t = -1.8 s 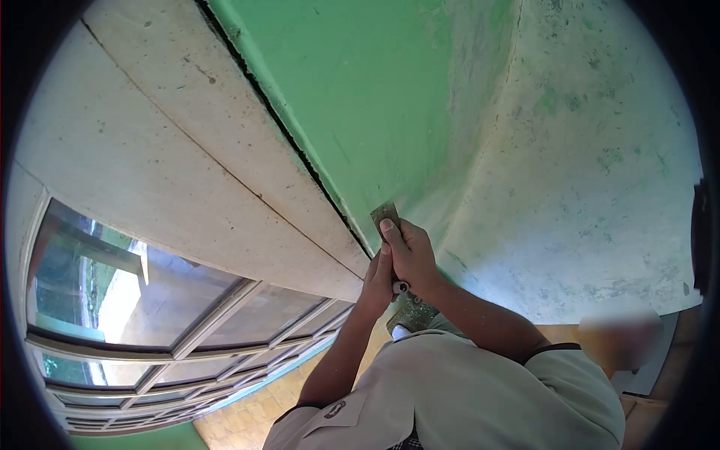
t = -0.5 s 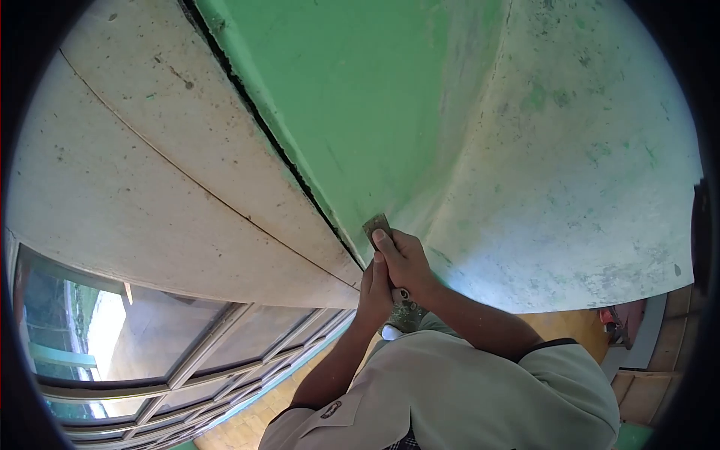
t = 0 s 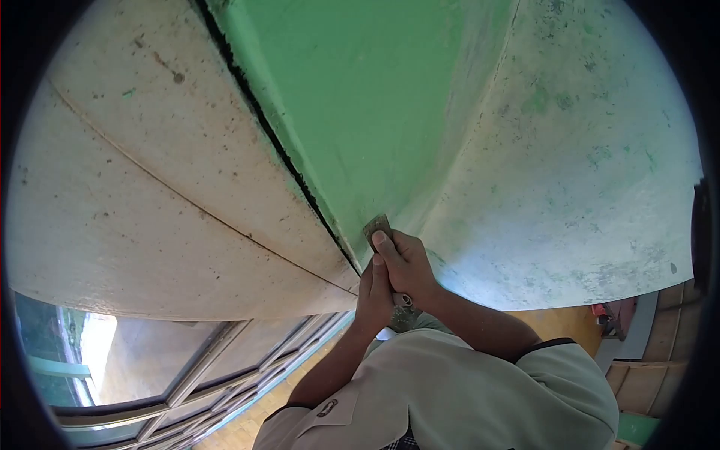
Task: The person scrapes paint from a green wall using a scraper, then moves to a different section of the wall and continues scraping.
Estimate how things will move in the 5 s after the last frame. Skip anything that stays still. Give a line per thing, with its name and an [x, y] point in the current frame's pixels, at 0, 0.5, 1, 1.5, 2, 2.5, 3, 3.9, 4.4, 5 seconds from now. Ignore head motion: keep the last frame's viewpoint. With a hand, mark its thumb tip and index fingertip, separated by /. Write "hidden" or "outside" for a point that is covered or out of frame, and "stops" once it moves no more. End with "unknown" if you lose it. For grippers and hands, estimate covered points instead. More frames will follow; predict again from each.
metal paint scraper: [381, 237] [372, 216] [375, 244] [377, 234] [383, 249] [373, 244] [371, 200] [385, 221] [402, 233] [387, 223]
left hand: [374, 255]/[397, 257] [372, 242]/[399, 242] [372, 262]/[394, 264] [372, 256]/[395, 259] [384, 273]/[398, 271] [367, 260]/[386, 265] [365, 232]/[394, 244] [377, 237]/[400, 250] [402, 251]/[421, 259] [383, 244]/[404, 255]
right hand: [377, 234]/[380, 258] [367, 213]/[374, 243] [373, 240]/[375, 264] [375, 230]/[378, 258] [381, 247]/[386, 270] [370, 240]/[370, 263] [371, 196]/[369, 234] [380, 211]/[381, 241] [400, 227]/[400, 252] [385, 218]/[384, 247]

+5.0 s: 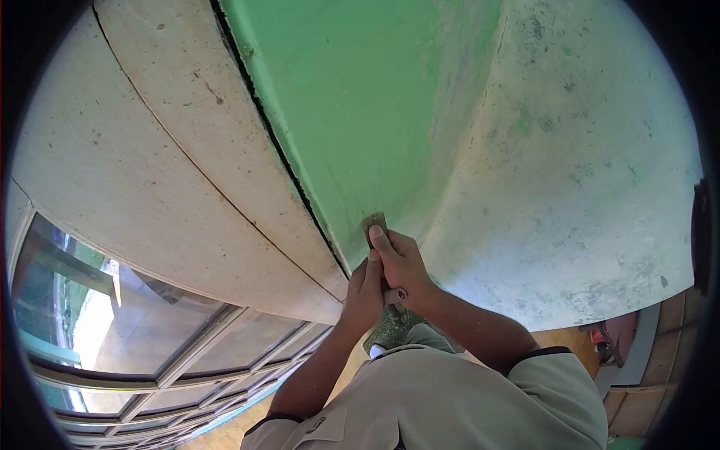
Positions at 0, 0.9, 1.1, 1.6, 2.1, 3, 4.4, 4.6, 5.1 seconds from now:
metal paint scraper: [377, 234] [425, 302] [424, 296] [485, 294] [543, 297] [528, 308] [599, 363] [600, 356] [595, 337]
left hand: [372, 252]/[392, 265] [431, 317]/[432, 319] [430, 311]/[434, 310] [483, 307]/[486, 306] [546, 303]/[548, 311] [529, 315]/[527, 321] [599, 370]/[592, 374] [600, 361]/[593, 365] [598, 337]/[593, 343]
right hand: [374, 228]/[373, 255] [436, 295]/[424, 308] [431, 297]/[420, 306] [494, 300]/[483, 303] [581, 316]/[582, 309] [606, 319]/[618, 324] [497, 419]/[488, 422] [510, 415]/[501, 418] [508, 428]/[501, 430]

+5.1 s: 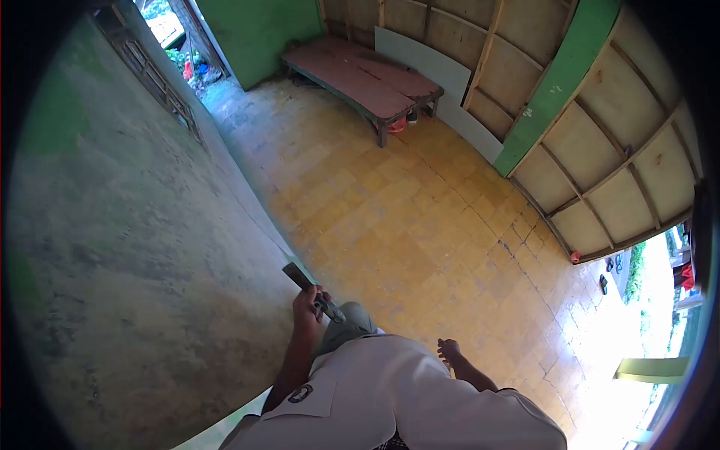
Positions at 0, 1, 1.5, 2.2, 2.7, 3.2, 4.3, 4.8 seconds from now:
metal paint scraper: [312, 290] [335, 181] [341, 111] [318, 65] [294, 50] [264, 50] [205, 70] [186, 86]
left hand: [313, 287]/[322, 289] [336, 176]/[338, 180] [340, 108]/[345, 110] [314, 64]/[321, 67] [284, 59]/[292, 59] [257, 58]/[263, 60] [205, 68]/[205, 72] [185, 84]/[188, 86]
right hand: [437, 340]/[438, 347] [445, 228]/[450, 233] [387, 103]/[388, 106] [318, 63]/[317, 67] [293, 50]/[293, 52] [262, 50]/[263, 52] [202, 71]/[205, 72] [183, 86]/[186, 87]

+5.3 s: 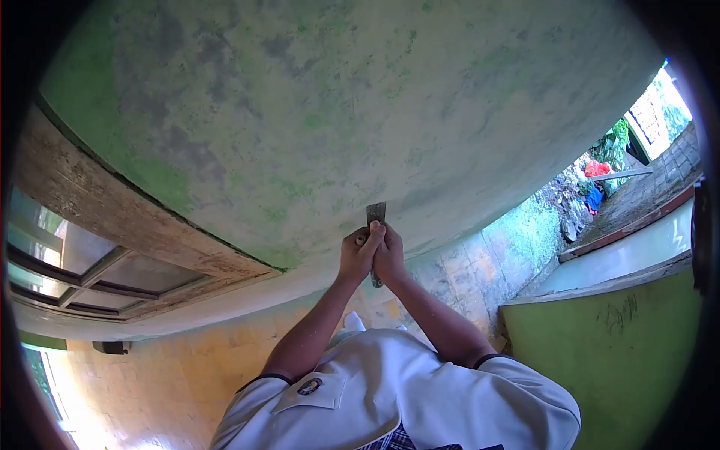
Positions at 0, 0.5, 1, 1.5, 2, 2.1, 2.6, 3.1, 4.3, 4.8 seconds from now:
metal paint scraper: [377, 234] [383, 227] [418, 186] [404, 237] [425, 208] [434, 191] [414, 247] [440, 199] [431, 157] [420, 243]
left hand: [379, 228]/[376, 245] [387, 217]/[385, 240] [428, 188]/[417, 210] [407, 233]/[404, 247] [431, 202]/[424, 214] [443, 194]/[434, 201] [418, 239]/[413, 251] [447, 191]/[436, 209] [438, 150]/[431, 172] [418, 245]/[421, 245]
right hand: [375, 224]/[369, 236] [380, 214]/[376, 231] [423, 177]/[403, 194] [403, 228]/[397, 239] [425, 196]/[415, 209] [436, 186]/[425, 200] [414, 234]/[408, 246] [440, 187]/[428, 198] [435, 144]/[419, 163] [427, 239]/[417, 236]

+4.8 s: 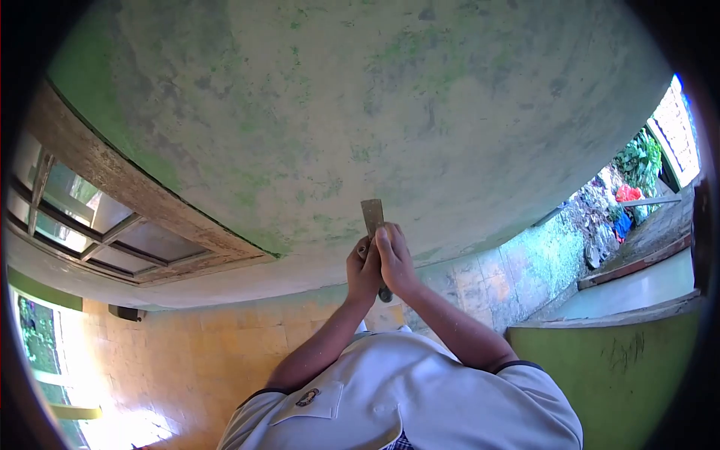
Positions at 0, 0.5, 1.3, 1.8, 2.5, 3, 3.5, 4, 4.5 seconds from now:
metal paint scraper: [377, 238] [370, 230] [378, 160] [375, 226] [375, 167] [408, 205] [457, 65] [426, 207] [434, 167]
left hand: [376, 241]/[383, 242] [371, 226]/[376, 238] [379, 162]/[377, 187] [373, 220]/[376, 239] [372, 160]/[372, 185] [409, 191]/[405, 216] [455, 53]/[448, 92] [426, 198]/[423, 221] [432, 159]/[427, 183]
right hand: [379, 234]/[375, 231] [380, 239]/[372, 227] [395, 177]/[372, 176] [386, 233]/[372, 233] [388, 178]/[369, 181] [420, 209]/[403, 210] [477, 88]/[449, 88] [436, 212]/[421, 213] [441, 175]/[425, 174]

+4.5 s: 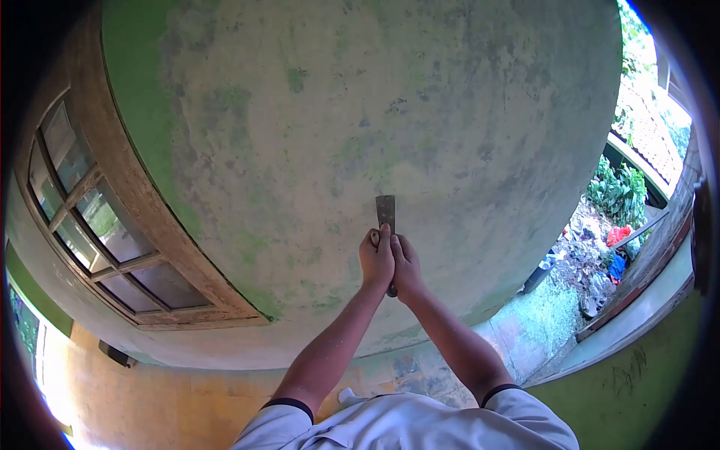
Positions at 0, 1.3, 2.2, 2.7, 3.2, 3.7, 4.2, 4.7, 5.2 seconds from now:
metal paint scraper: [388, 234] [400, 199] [403, 214] [388, 285] [388, 251] [399, 276] [389, 262] [399, 254] [407, 279]
left hand: [385, 227]/[384, 247] [397, 188]/[396, 210] [402, 206]/[400, 226] [387, 275]/[386, 293] [385, 244]/[384, 263] [397, 269]/[393, 289] [388, 257]/[381, 275] [402, 250]/[397, 268] [409, 273]/[404, 289]
right hand: [394, 239]/[383, 241] [406, 203]/[394, 205] [409, 218]/[399, 220] [395, 286]/[388, 287] [392, 256]/[384, 257] [405, 280]/[397, 281] [392, 267]/[386, 268] [410, 271]/[402, 268] [417, 296]/[403, 299]

